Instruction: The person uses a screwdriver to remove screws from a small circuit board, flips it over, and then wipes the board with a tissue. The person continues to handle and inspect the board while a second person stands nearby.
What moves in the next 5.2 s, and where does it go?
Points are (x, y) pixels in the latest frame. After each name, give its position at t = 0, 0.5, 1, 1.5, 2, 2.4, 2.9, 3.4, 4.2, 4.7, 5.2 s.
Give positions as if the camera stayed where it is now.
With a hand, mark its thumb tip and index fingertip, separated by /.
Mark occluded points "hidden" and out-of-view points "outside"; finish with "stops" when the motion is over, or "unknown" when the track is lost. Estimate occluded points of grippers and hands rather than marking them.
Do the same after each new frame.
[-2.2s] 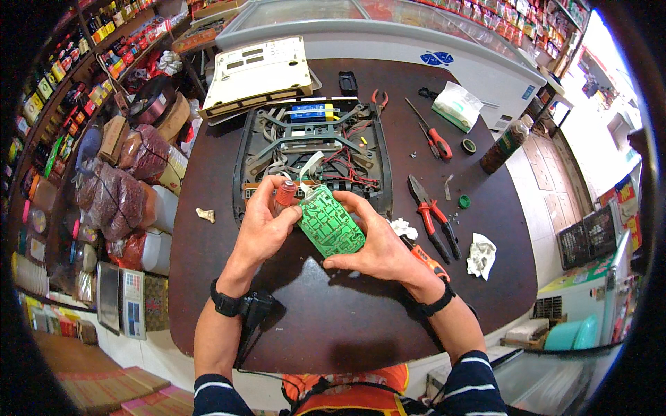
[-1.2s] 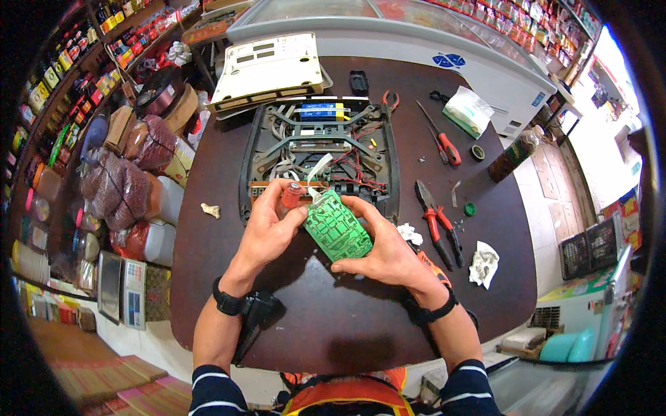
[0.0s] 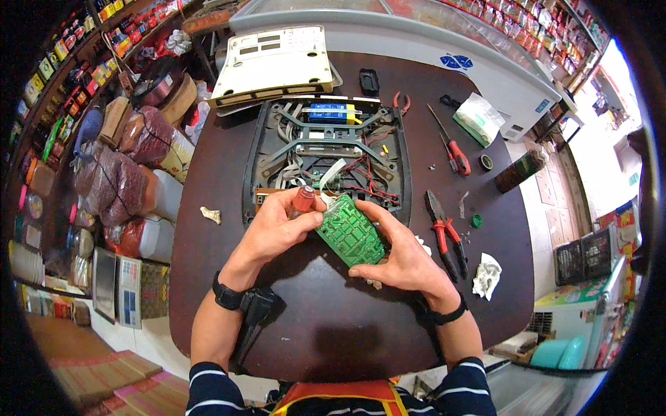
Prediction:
green and brown keypad circuit board: (351, 232) (351, 233) (346, 244) (343, 263) (339, 260) (340, 252) (340, 253) (341, 250) (342, 250) (344, 245) (345, 244)
screwdriver with translucent red handle: (304, 200) (306, 203) (285, 194) (300, 195) (293, 190) (295, 192) (294, 192) (280, 188) (289, 197) (293, 203) (300, 204)
left hand: (323, 218)/(323, 214) (323, 221)/(325, 216) (307, 202)/(304, 202) (318, 205)/(317, 188) (314, 199)/(317, 186) (315, 197)/(322, 186) (323, 209)/(324, 186) (309, 195)/(306, 186) (312, 212)/(307, 202) (310, 222)/(303, 215) (324, 228)/(314, 215)
right hand: (353, 273)/(359, 202) (352, 274)/(358, 202) (353, 281)/(353, 211) (357, 306)/(340, 233) (356, 291)/(339, 233) (358, 281)/(345, 225) (357, 280)/(345, 223) (358, 278)/(347, 221) (359, 277)/(348, 220) stops

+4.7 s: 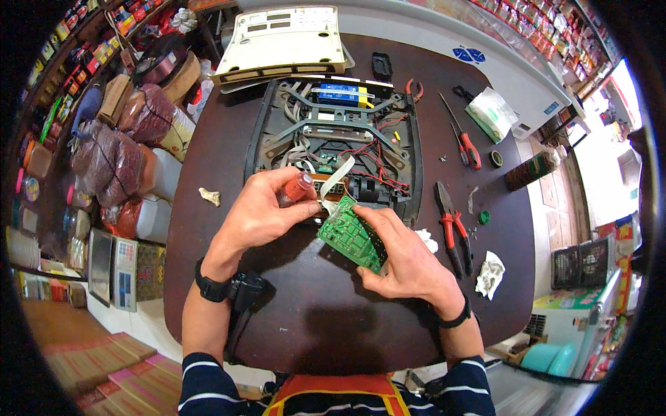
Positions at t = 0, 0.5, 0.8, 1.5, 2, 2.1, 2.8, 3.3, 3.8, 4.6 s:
screwdriver with translucent red handle: (298, 187) (306, 189) (306, 188) (309, 188) (305, 186) (305, 186) (314, 192) (314, 190) stops
left hand: (315, 208)/(308, 201) (330, 216)/(320, 202) (329, 216)/(320, 202) (328, 213)/(319, 182) (329, 216)/(321, 184) (330, 216)/(321, 183) (341, 223)/(332, 186) (340, 215)/(333, 183) (335, 212)/(327, 179) (334, 211)/(322, 183)
right hand: (364, 268)/(358, 206) (367, 265)/(360, 205) (367, 263)/(359, 203) (366, 267)/(365, 202) (366, 261)/(365, 200) (364, 260)/(365, 199) (364, 254)/(360, 200) (366, 255)/(365, 197) (367, 258)/(372, 196) (362, 258)/(371, 199)

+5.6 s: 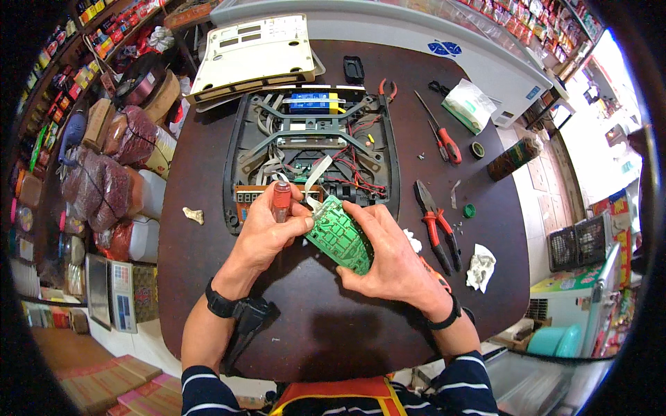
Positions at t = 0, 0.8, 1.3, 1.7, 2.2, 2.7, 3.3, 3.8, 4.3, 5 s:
screwdriver with translucent red handle: (281, 198) (281, 197) (290, 200) (293, 202) stops
left hand: (313, 220)/(298, 197) (316, 220)/(302, 196) (318, 222)/(300, 181) (320, 224)/(303, 182) (318, 226)/(305, 187) (314, 230)/(307, 187) (314, 230)/(307, 188) (314, 232)/(311, 191) (315, 233)/(312, 192) (314, 233)/(316, 195)
right hand: (345, 267)/(347, 203) (347, 262)/(348, 200) (341, 266)/(344, 204) (339, 265)/(338, 209) (339, 268)/(335, 212) (338, 272)/(337, 210) (337, 275)/(335, 212) stops

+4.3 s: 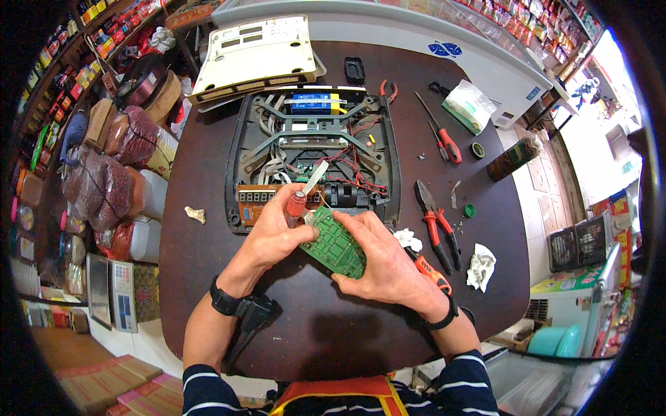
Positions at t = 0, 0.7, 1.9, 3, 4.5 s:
green and brown keypad circuit board: (334, 242) (333, 244) (329, 246) (328, 244) (342, 225)
screwdriver with translucent red handle: (297, 205) (297, 205) (278, 197) stops
left hand: (316, 232)/(314, 192) (316, 232)/(317, 195) (305, 218)/(300, 195) (301, 206)/(298, 201) (299, 201)/(295, 188)
right hand: (339, 273)/(337, 211) (338, 274)/(335, 213) (336, 279)/(338, 215) (342, 275)/(328, 232) (354, 253)/(356, 213)

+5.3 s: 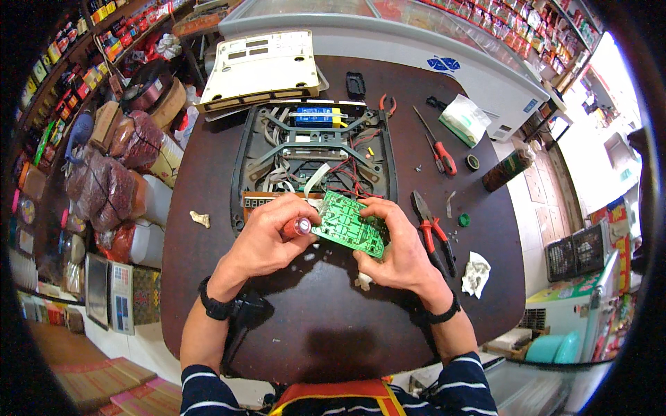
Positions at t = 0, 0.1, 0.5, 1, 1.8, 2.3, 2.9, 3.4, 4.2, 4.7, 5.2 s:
screwdriver with translucent red handle: (297, 227) (298, 228) (302, 234) (302, 234) (301, 234) (294, 230) (295, 216) (296, 217) (293, 211) stops
left hand: (310, 237)/(313, 221) (311, 237)/(313, 222) (308, 235)/(313, 223) (308, 236)/(311, 225) (311, 236)/(311, 225) (312, 230)/(314, 215) (319, 219)/(315, 217) stops
right hand: (358, 252)/(365, 211) (359, 252)/(366, 211) (359, 254)/(365, 214) (358, 255)/(365, 219) (360, 255)/(366, 219) (361, 246)/(356, 223) (388, 200)/(350, 217) (385, 201)/(352, 225) (386, 201)/(351, 216) (378, 205)/(345, 228) (366, 218)/(356, 220)

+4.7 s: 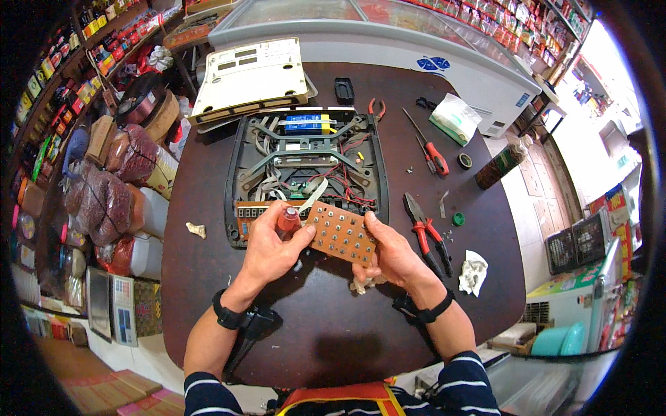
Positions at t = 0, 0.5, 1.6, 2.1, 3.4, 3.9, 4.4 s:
green and brown keypad circuit board: (341, 233) (340, 235) (345, 258) (346, 265) (343, 249) (340, 244) (349, 251)
screwdriver with translucent red handle: (288, 219) (284, 221) (295, 244) (324, 270) (313, 258) (310, 255) (320, 261)
left hand: (312, 227)/(298, 223) (313, 228)/(295, 227) (317, 259)/(303, 233) (326, 272)/(333, 239) (318, 269)/(317, 225) (316, 265)/(313, 221) (320, 269)/(325, 226)
right hand: (369, 209)/(338, 233) (358, 223)/(349, 224) (354, 235)/(364, 245) (351, 245)/(355, 244) (377, 180)/(371, 189) (382, 220)/(397, 180) (359, 276)/(370, 228)

